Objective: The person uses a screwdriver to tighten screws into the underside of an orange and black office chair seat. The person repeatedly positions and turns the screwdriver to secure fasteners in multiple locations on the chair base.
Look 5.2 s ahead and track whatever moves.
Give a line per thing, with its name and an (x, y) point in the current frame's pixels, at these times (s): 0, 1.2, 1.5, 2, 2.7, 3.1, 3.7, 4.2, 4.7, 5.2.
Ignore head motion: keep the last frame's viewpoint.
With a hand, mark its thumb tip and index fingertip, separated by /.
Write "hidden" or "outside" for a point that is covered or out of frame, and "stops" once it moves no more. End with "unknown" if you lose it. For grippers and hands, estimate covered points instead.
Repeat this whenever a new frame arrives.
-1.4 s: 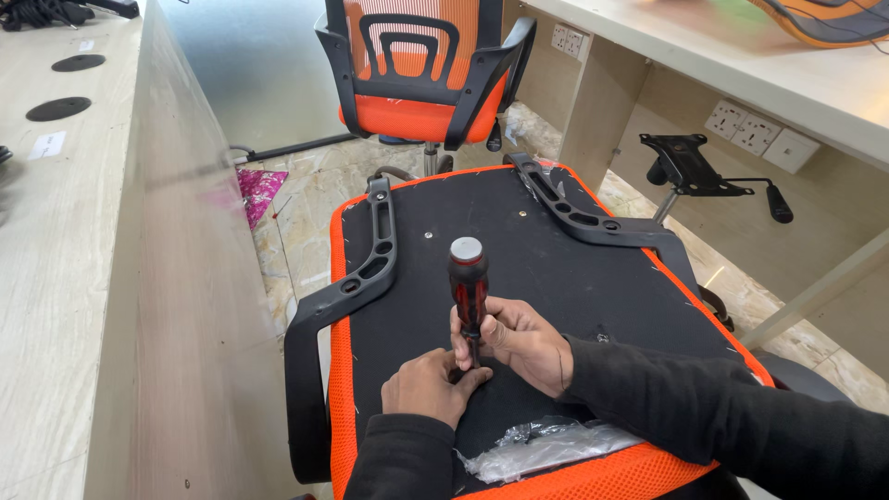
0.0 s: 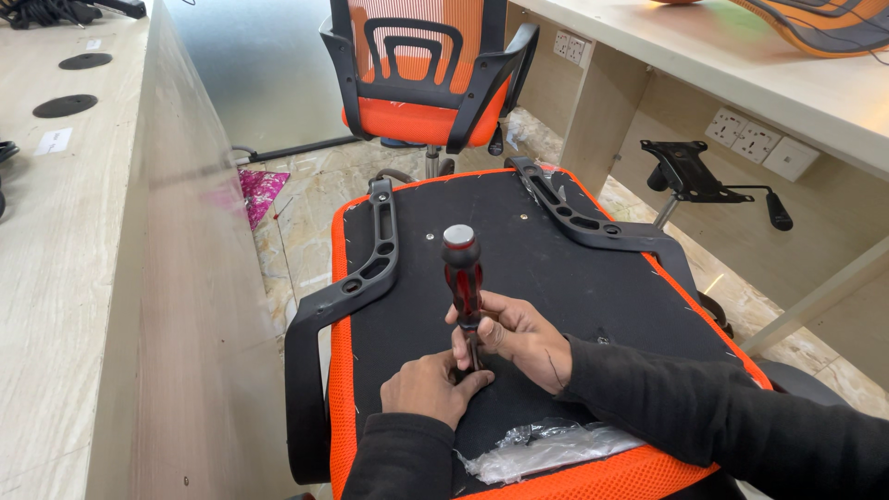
red and black screwdriver: (465, 294) (470, 292) (475, 290) (480, 285) (471, 274) (484, 280) (465, 283) (484, 281) (483, 285) (491, 285)
left hand: (491, 378)/(465, 380) (486, 368)/(479, 356) (491, 370)/(478, 359) (491, 369)/(483, 355) (485, 360)/(480, 351) (487, 363)/(482, 352) (486, 361)/(482, 348) (496, 374)/(489, 357) (498, 375)/(482, 361) (498, 379)/(488, 371)
right hand: (480, 319)/(447, 318) (474, 348)/(463, 340) (476, 342)/(470, 337) (479, 345)/(470, 336) (478, 338)/(469, 331) (481, 338)/(472, 333) (479, 337)/(467, 334) (485, 342)/(479, 333) stops

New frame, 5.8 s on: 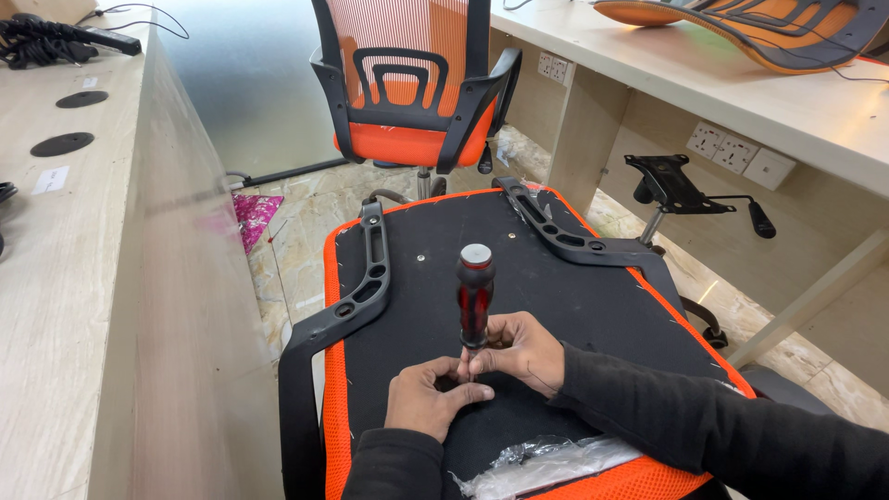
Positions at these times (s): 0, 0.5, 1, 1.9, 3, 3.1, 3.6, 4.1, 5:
red and black screwdriver: (474, 311) (473, 312) (470, 311) (462, 307) (466, 305) (470, 304) (473, 298) (470, 291) (468, 306)
right hand: (473, 365)/(466, 355) (472, 363)/(466, 355) (471, 365)/(467, 352) (471, 368)/(462, 350) (465, 365)/(461, 359) (468, 362)/(465, 357) (463, 362)/(461, 357) (472, 339)/(466, 351) (468, 359)/(466, 353)

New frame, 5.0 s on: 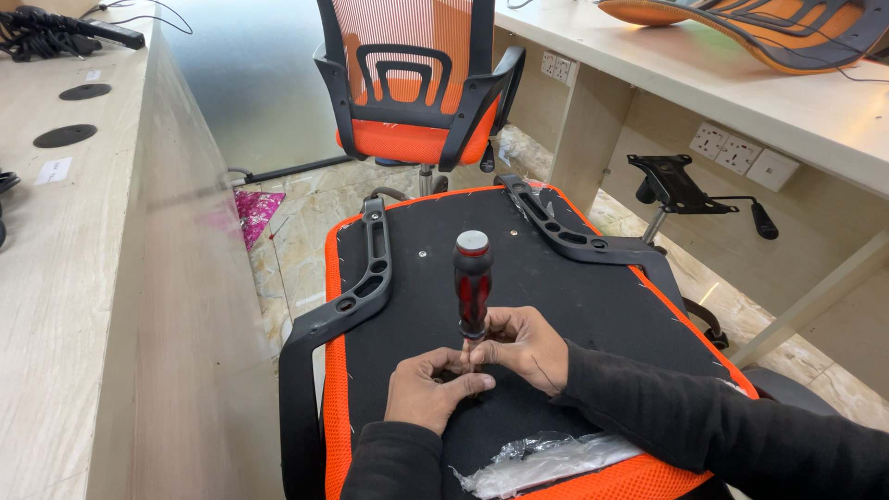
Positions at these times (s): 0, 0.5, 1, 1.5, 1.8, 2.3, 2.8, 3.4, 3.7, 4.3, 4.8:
red and black screwdriver: (472, 303) (466, 299) (455, 295) (454, 292) (468, 295) (472, 299) (462, 280) (455, 346) stops
left hand: (487, 381)/(479, 369) (485, 377)/(479, 365) (480, 372)/(479, 367) (478, 371)/(479, 366) (486, 378)/(477, 371) (489, 382)/(478, 373) (410, 329)/(422, 379) (444, 350)/(427, 358) stops
right hand: (471, 355)/(469, 349) (470, 357)/(468, 344) (468, 364)/(458, 347) (469, 355)/(459, 352) (469, 353)/(464, 353) (469, 353)/(468, 344) (492, 316)/(482, 325) (474, 408)/(469, 377) (471, 398)/(460, 391) (474, 404)/(458, 388) (474, 402)/(465, 388)

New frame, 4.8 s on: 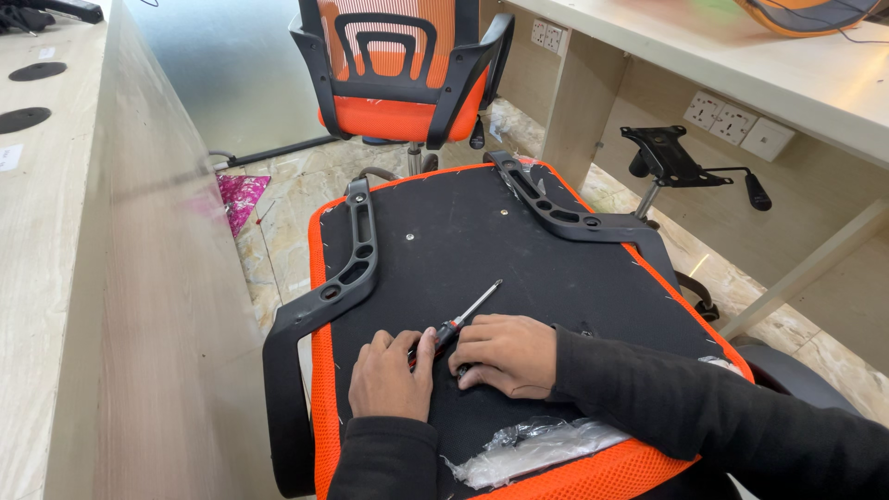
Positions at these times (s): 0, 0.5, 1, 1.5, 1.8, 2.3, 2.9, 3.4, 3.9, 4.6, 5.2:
red and black screwdriver: (447, 331) (446, 331) (447, 331) (447, 331) (446, 331) (448, 332) (441, 332) (445, 333) (449, 328) (461, 317) (448, 333)
left hand: (432, 337)/(417, 344) (431, 336)/(416, 343) (432, 337)/(417, 345) (430, 336)/(416, 343) (430, 337)/(416, 343) (430, 337)/(415, 343) (411, 343)/(414, 314) (423, 347)/(431, 298) (438, 345)/(431, 292) (448, 343)/(420, 289) (432, 338)/(425, 337)
right hand: (465, 388)/(456, 373) (472, 387)/(455, 387) (466, 385)/(462, 372) (480, 383)/(457, 396) (483, 376)/(453, 378) (479, 409)/(461, 412) (472, 347)/(459, 350) (462, 338)/(441, 315) (483, 382)/(470, 373) (454, 363)/(440, 360) (462, 387)/(457, 376)

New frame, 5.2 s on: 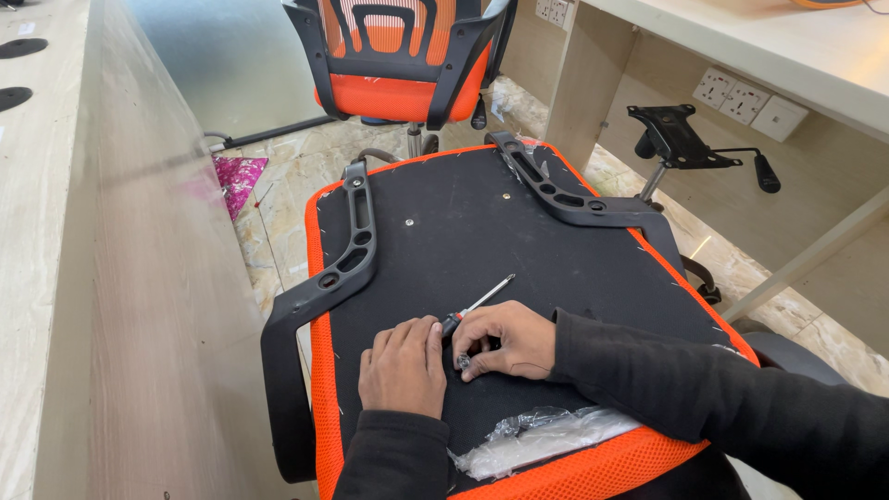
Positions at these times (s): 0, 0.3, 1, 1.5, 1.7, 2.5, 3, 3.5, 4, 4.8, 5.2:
right hand: (467, 377)/(461, 366) (464, 376)/(465, 361) (460, 391)/(450, 376) (467, 356)/(448, 353) (467, 365)/(451, 358) (462, 380)/(467, 364) (466, 375)/(464, 363) (466, 373)/(459, 361) (458, 381)/(470, 362) (465, 395)/(468, 370) (457, 388)/(475, 360)

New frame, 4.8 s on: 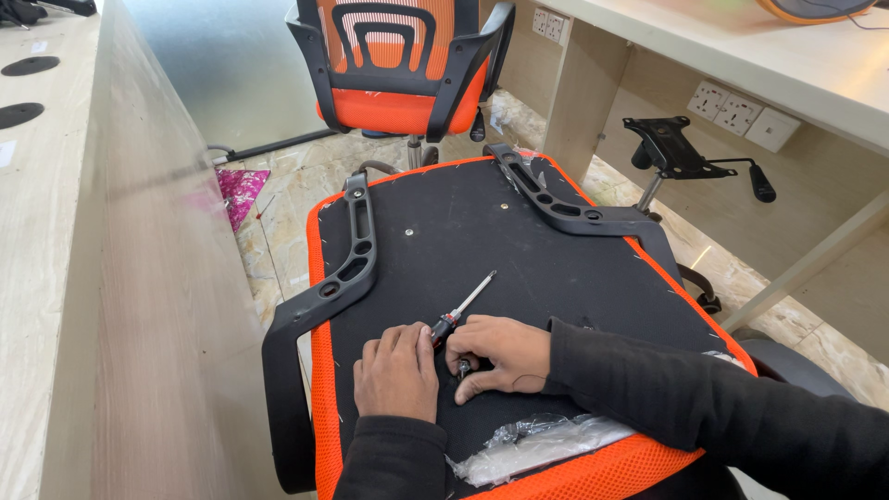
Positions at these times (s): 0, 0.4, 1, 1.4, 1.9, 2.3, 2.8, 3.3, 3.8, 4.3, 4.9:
left hand: (425, 333)/(419, 331) (425, 333)/(419, 331) (424, 332)/(418, 332) (425, 334)/(419, 331) (425, 334)/(419, 331) (424, 334)/(418, 331) (424, 334)/(418, 332) (424, 334)/(418, 332) (426, 334)/(419, 332) (426, 333)/(420, 331) (445, 342)/(422, 330)
right hand: (462, 401)/(465, 376) (455, 395)/(472, 367) (459, 390)/(455, 378) (462, 382)/(455, 366) (462, 391)/(459, 380) (465, 401)/(454, 367) (457, 391)/(467, 369) (464, 398)/(462, 373) (459, 395)/(467, 367) (462, 391)/(458, 377) (472, 368)/(463, 350)

